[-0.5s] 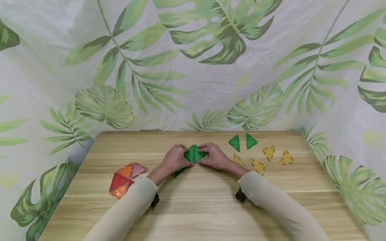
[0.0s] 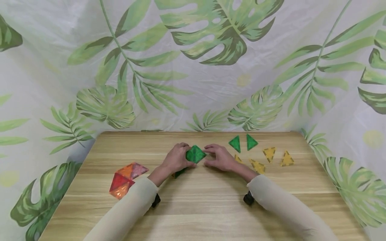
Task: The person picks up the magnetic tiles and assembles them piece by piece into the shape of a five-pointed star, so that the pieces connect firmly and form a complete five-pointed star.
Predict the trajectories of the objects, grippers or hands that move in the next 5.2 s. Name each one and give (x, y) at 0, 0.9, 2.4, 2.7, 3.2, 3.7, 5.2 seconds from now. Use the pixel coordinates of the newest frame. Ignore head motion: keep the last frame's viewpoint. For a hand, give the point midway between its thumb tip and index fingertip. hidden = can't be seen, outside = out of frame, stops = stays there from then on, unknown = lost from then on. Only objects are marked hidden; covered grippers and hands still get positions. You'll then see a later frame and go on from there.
yellow triangular magnetic tile: (238, 159) (238, 159) (239, 164) (239, 164) (233, 166) (224, 164) (217, 162)
yellow triangular magnetic tile: (258, 167) (258, 167) (257, 168) (257, 168) (251, 167) (240, 165) (225, 162)
left hand: (187, 156) (220, 164) (229, 161) (229, 161) (224, 162) (215, 159) (209, 158)
right hand: (197, 156) (235, 168) (250, 173) (250, 172) (245, 171) (234, 168) (217, 165)

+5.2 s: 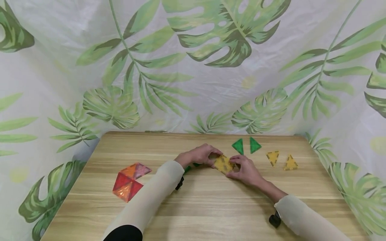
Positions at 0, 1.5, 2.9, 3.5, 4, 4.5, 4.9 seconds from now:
green triangular magnetic tile: (238, 146) (238, 146) (240, 146) (238, 146) (235, 148) (233, 158) (220, 166)
green triangular magnetic tile: (254, 145) (254, 145) (254, 145) (253, 146) (252, 148) (248, 157) (238, 165)
left hand: (212, 160) (234, 148) (234, 147) (232, 149) (230, 149) (228, 160) (215, 167)
right hand: (220, 167) (244, 145) (244, 147) (244, 148) (243, 150) (240, 161) (230, 169)

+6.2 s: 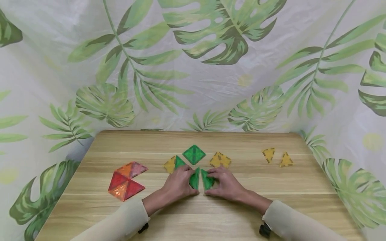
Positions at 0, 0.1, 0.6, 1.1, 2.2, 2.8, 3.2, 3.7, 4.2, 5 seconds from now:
yellow triangular magnetic tile: (268, 154) (268, 154) (268, 154) (268, 154) (268, 154) (268, 154) (270, 154) (268, 155) (264, 162) (263, 167)
left hand: (190, 181) (190, 181) (191, 181) (198, 177) (250, 164) (260, 166) (263, 167) (263, 171) (260, 180) (259, 166)
right hand: (198, 183) (197, 183) (196, 182) (208, 177) (265, 162) (273, 162) (274, 162) (274, 163) (274, 166) (274, 168)

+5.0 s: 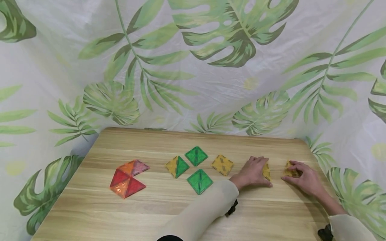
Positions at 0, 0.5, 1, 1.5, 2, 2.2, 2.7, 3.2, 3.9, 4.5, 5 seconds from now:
yellow triangular magnetic tile: (266, 171) (267, 171) (266, 172) (264, 173) (258, 174) (255, 177) (246, 185) (244, 188) (242, 189) (240, 189) (238, 188)
yellow triangular magnetic tile: (291, 169) (290, 169) (289, 170) (285, 171) (275, 172) (271, 174) (257, 184) (253, 188) (250, 189) (248, 189) (247, 188)
left hand: (262, 170) (263, 172) (262, 171) (258, 171) (253, 173) (249, 176) (241, 184) (237, 188) (236, 188) (234, 188) (212, 178)
right hand: (277, 173) (277, 173) (276, 174) (273, 173) (263, 175) (259, 177) (248, 186) (242, 191) (240, 190) (239, 189) (227, 185)

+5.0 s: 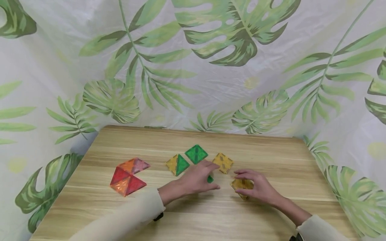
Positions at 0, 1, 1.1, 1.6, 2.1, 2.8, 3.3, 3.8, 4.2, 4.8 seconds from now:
red, orange and pink magnetic tile assembly: (128, 176) (128, 176) (128, 176) (128, 176) (129, 176) (137, 183) (155, 194) (167, 197) (171, 196) (170, 198)
left hand: (212, 176) (154, 161) (150, 162) (135, 166) (129, 169) (132, 179) (140, 194) (152, 198) (154, 195) (156, 189)
right hand: (227, 183) (172, 204) (167, 205) (146, 209) (129, 211) (139, 215) (159, 219) (173, 211) (174, 204) (175, 195)

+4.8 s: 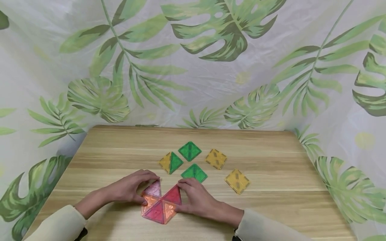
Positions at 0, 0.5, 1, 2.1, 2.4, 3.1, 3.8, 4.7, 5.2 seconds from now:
right hand: (169, 194) (167, 195) (167, 197) (167, 196) (168, 192) (167, 191) (162, 192) (160, 194) (161, 191)

